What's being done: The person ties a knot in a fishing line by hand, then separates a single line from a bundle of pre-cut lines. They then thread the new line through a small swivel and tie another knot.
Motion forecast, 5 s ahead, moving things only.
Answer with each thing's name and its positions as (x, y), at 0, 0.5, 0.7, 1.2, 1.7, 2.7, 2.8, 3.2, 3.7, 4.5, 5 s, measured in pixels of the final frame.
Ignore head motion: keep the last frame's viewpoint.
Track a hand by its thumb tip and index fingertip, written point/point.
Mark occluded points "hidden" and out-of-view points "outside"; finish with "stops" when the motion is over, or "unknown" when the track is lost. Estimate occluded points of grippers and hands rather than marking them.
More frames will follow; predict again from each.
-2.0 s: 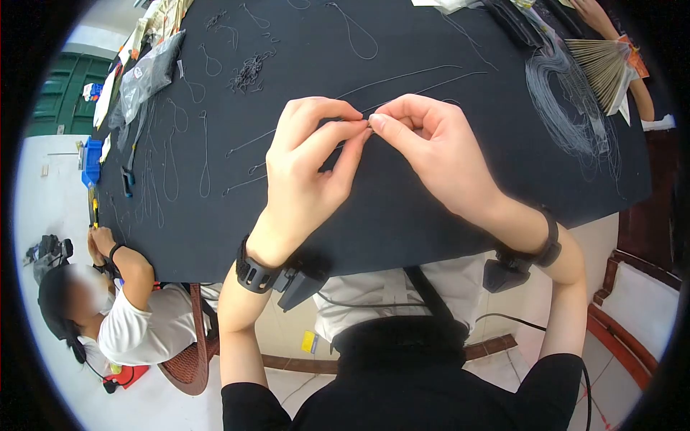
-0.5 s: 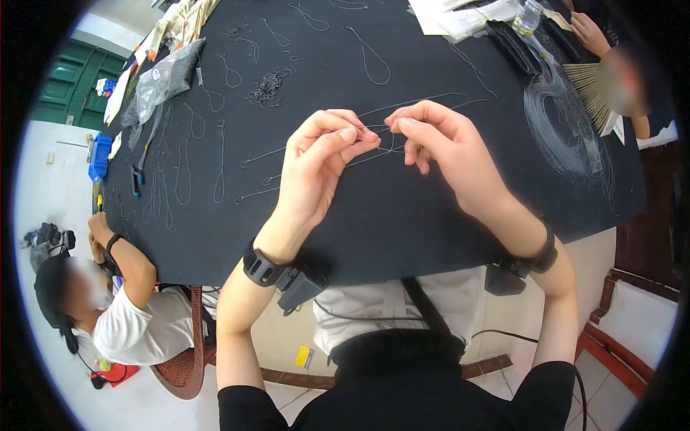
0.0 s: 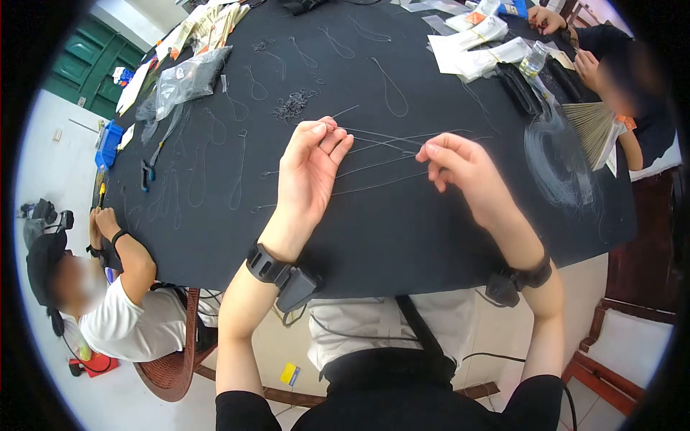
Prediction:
thin grey fishing line: (386, 140) (366, 160) (346, 128) (376, 180) (370, 174) (376, 166) (378, 161) (369, 145) (366, 153) (379, 180) (405, 130)
left hand: (318, 126)/(323, 128) (308, 123)/(310, 125) (331, 130)/(335, 131) (378, 162)/(379, 165) (364, 157)/(371, 159) (361, 147)/(368, 149) (355, 142)/(362, 144) (310, 122)/(316, 122) (316, 122)/(324, 121) (369, 155)/(377, 158) (369, 157)/(376, 158)
right hand: (431, 146)/(421, 156) (410, 175)/(404, 183) (408, 161)/(402, 143) (383, 156)/(384, 166) (395, 144)/(396, 159) (390, 160)/(389, 169) (396, 154)/(395, 166) (403, 147)/(400, 162) (398, 152)/(396, 162) (411, 132)/(407, 143) (465, 90)/(453, 91)

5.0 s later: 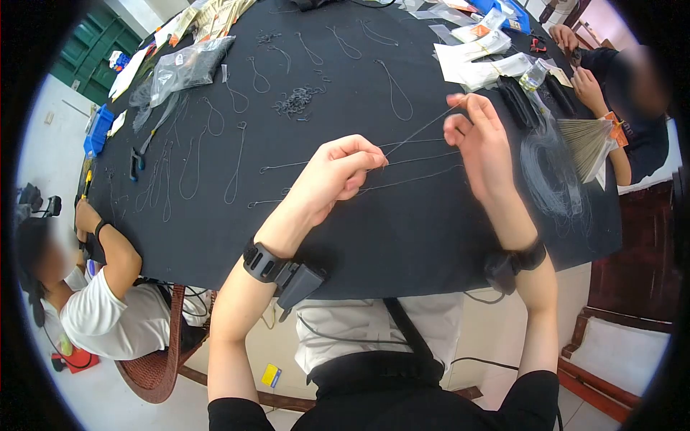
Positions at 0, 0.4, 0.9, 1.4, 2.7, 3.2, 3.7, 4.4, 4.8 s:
thin grey fishing line: (415, 133) (387, 146) (385, 141) (390, 145) (416, 143) (423, 139) (412, 160) (395, 175) (397, 171)
left hand: (377, 157)/(383, 158) (379, 155)/(384, 159) (383, 161)/(387, 162) (385, 161)/(388, 164) (373, 164)/(380, 167) (371, 162)/(377, 166) (383, 164)/(385, 168) (391, 173)/(392, 176) (391, 172)/(393, 175)
right hand: (476, 99)/(463, 99) (413, 142)/(402, 153) (417, 138)/(406, 147) (426, 133)/(411, 143) (486, 97)/(482, 107) (502, 93)/(498, 101) (452, 118)/(444, 121) (399, 173)/(401, 174) (402, 168)/(404, 168)

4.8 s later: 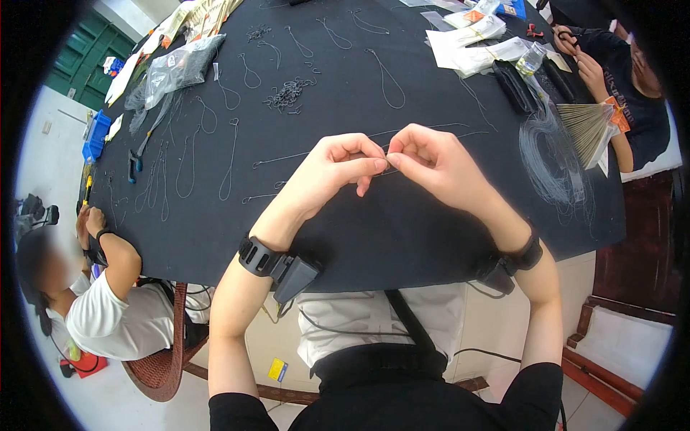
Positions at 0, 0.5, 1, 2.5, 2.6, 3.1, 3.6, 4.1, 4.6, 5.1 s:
thin grey fishing line: (388, 161) (419, 150) (426, 145) (393, 176) (393, 174) (392, 173) (377, 162) (392, 146) (431, 141) (445, 132)
left hand: (383, 161)/(385, 165) (375, 162)/(377, 167) (371, 161)/(372, 166) (365, 143)/(371, 146) (365, 141)/(371, 144) (366, 142)/(372, 146) (364, 141)/(368, 144) (358, 140)/(363, 143) (369, 159)/(373, 165) (366, 158)/(370, 167)
right hand: (394, 157)/(396, 157) (444, 93)/(437, 96) (463, 80)/(446, 79) (381, 164)/(375, 164) (383, 159)/(376, 159) (386, 159)/(375, 160) (382, 173)/(375, 175) (420, 119)/(408, 119) (483, 72)/(467, 61) (519, 63)/(508, 52)

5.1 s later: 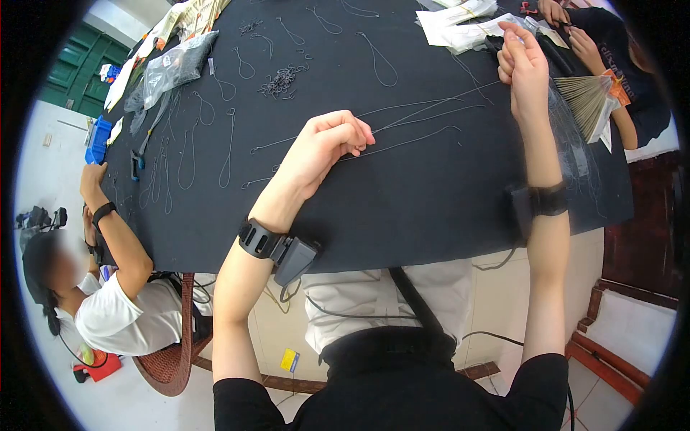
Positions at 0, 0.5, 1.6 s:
thin grey fishing line: (437, 105) (441, 105) (381, 140)
left hand: (358, 134)/(363, 142) (361, 135)/(366, 142) (372, 135)/(375, 140)
right hand: (508, 33)/(497, 24) (513, 33)/(504, 26) (389, 135)/(384, 130)

